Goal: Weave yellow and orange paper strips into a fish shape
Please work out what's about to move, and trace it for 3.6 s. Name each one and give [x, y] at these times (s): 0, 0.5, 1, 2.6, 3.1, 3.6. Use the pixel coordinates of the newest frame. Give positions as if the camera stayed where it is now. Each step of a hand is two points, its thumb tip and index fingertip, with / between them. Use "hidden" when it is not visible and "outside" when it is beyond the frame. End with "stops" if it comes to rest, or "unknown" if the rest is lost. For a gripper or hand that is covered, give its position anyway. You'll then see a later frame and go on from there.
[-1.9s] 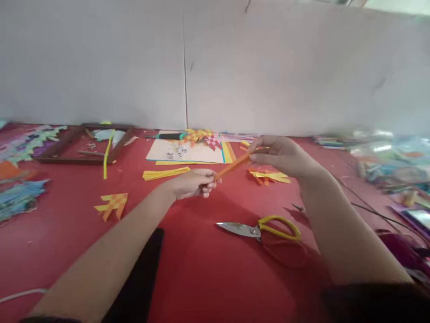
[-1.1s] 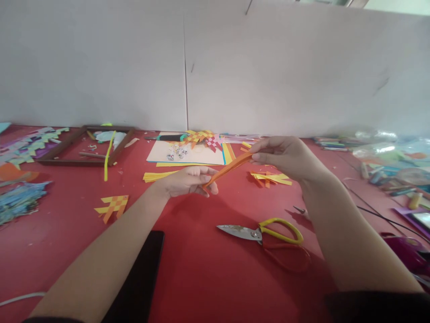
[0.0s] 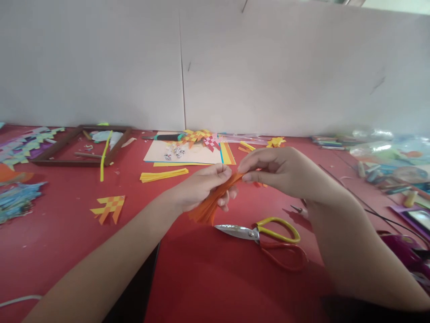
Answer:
bundle of orange paper strips: [216, 196] [218, 194] [216, 195] [189, 193] [196, 191] [201, 193]
scissors with yellow and red handles: [259, 235] [259, 235] [259, 235] hidden [252, 248] [251, 243]
left hand: [232, 169]/[227, 180] [233, 169]/[230, 177] [236, 168]/[237, 182] [194, 177]/[195, 188] [197, 187]/[201, 198] [199, 191]/[203, 204]
right hand: [242, 176]/[239, 176] [244, 176]/[243, 170] [243, 177]/[248, 176] unknown

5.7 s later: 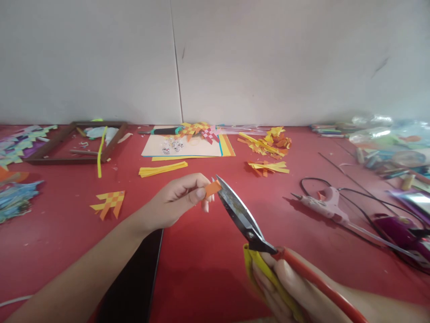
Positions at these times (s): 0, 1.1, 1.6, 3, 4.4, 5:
bundle of orange paper strips: [208, 190] [213, 180] [212, 176] [200, 182] [203, 181] [202, 158]
scissors with yellow and red handles: [261, 245] [259, 213] stops
left hand: [205, 189]/[207, 205] [208, 183]/[207, 196] [212, 176]/[210, 181] [186, 188]/[189, 182] [184, 184]/[188, 184] [183, 159]/[182, 160]
right hand: [281, 273]/outside [270, 220]/[270, 222] [219, 172]/[217, 169] [225, 175]/[218, 177] [224, 177]/[220, 179] [222, 156]/[220, 154]

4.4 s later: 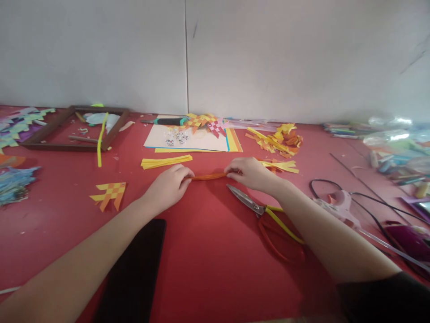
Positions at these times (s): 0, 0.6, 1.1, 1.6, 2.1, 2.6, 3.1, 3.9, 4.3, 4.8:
bundle of orange paper strips: [209, 177] [208, 152] [216, 149] [212, 149] stops
scissors with yellow and red handles: [263, 212] [263, 212] [263, 212] [263, 212] [263, 212] [263, 212] [260, 210] [265, 183] stops
bunch of folded yellow and orange strips: [279, 166] [279, 166] [279, 166] [268, 163] [225, 164] [206, 195] [209, 204] [207, 200] [198, 201] [217, 222]
folded yellow paper strip: hidden hidden hidden hidden hidden hidden hidden hidden [216, 203] [220, 195]
left hand: [189, 179]/[193, 179] [189, 152]/[187, 153] [199, 141]/[197, 135] [214, 195]/[212, 191] [210, 199]/[207, 195] [201, 185]/[189, 174] [201, 188]/[193, 176] [204, 192]/[195, 182] [206, 198]/[201, 192] [204, 194]/[201, 197]
right hand: [230, 173]/[226, 176] [230, 151]/[228, 149] [269, 152]/[261, 147] [262, 166]/[262, 159] [227, 165]/[225, 168] [200, 193]/[198, 186] [251, 208]/[254, 208] [218, 204]/[225, 200] [231, 207]/[224, 208] [237, 198]/[233, 202]

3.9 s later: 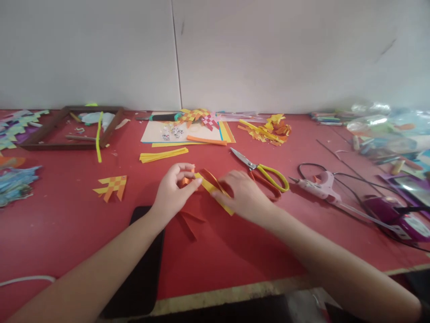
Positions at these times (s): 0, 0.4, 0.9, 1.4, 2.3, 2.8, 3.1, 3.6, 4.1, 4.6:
bunch of folded yellow and orange strips: [204, 188] [196, 188] [214, 205] stops
folded yellow paper strip: hidden [213, 190] [216, 182] [228, 204] [228, 201] [237, 205] [239, 190] [224, 198] [216, 197] [213, 199]
left hand: [201, 180]/[192, 172] [203, 185]/[199, 181] [200, 180]/[199, 185] [207, 188]/[206, 182] [210, 192]/[210, 186] [210, 195]/[216, 188] [219, 215]/[219, 185] [220, 209]/[216, 188] [218, 208]/[212, 191] [218, 207]/[210, 186]
right hand: [215, 191]/[222, 188] [227, 193]/[221, 195] [231, 184]/[228, 188] [232, 198]/[219, 199] [241, 196]/[234, 201] [237, 192]/[232, 195] [241, 190]/[237, 185] [245, 198]/[240, 208] [228, 204]/[232, 213] [220, 205]/[232, 206]

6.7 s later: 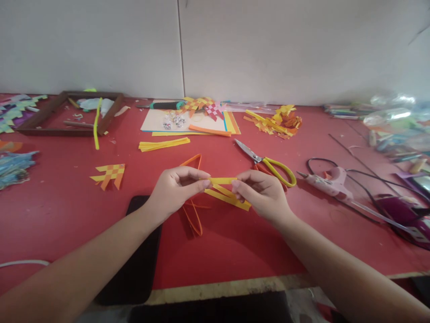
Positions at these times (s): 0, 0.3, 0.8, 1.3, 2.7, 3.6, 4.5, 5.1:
folded yellow paper strip: [222, 180] [222, 182] [218, 195] [216, 187] [218, 191] [221, 191] [219, 183] [220, 182]
left hand: [212, 184]/[208, 179] [213, 186]/[208, 183] [217, 200]/[221, 192] [207, 185]/[210, 183] [211, 186]/[210, 183] [210, 183]/[209, 177] [209, 178]/[202, 176] [207, 181]/[206, 176]
right hand: [231, 182]/[235, 190] [232, 181]/[236, 187] [227, 196]/[230, 200] [227, 190]/[227, 191] [225, 203]/[231, 208] [221, 203]/[225, 186] [229, 184]/[231, 192] [232, 180]/[234, 186]

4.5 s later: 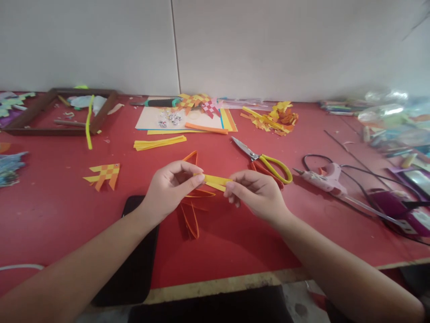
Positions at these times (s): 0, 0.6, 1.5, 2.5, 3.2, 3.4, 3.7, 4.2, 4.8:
folded yellow paper strip: [216, 181] [217, 181] [216, 187] [215, 187] [217, 182] [217, 183] [217, 189] [214, 183] [213, 192]
left hand: [206, 177]/[199, 175] [204, 180]/[202, 175] [208, 185]/[209, 190] [205, 191]/[207, 187] [209, 192]/[203, 198] [208, 190]/[203, 194] [205, 188]/[211, 181] [201, 181]/[201, 180] [199, 172]/[193, 170]
right hand: [226, 183]/[228, 191] [229, 178]/[231, 185] [226, 186]/[228, 193] [231, 187]/[230, 192] [234, 182]/[230, 182] [234, 183]/[231, 187] [236, 184]/[232, 190] [234, 182]/[231, 187] [228, 211]/[226, 215]

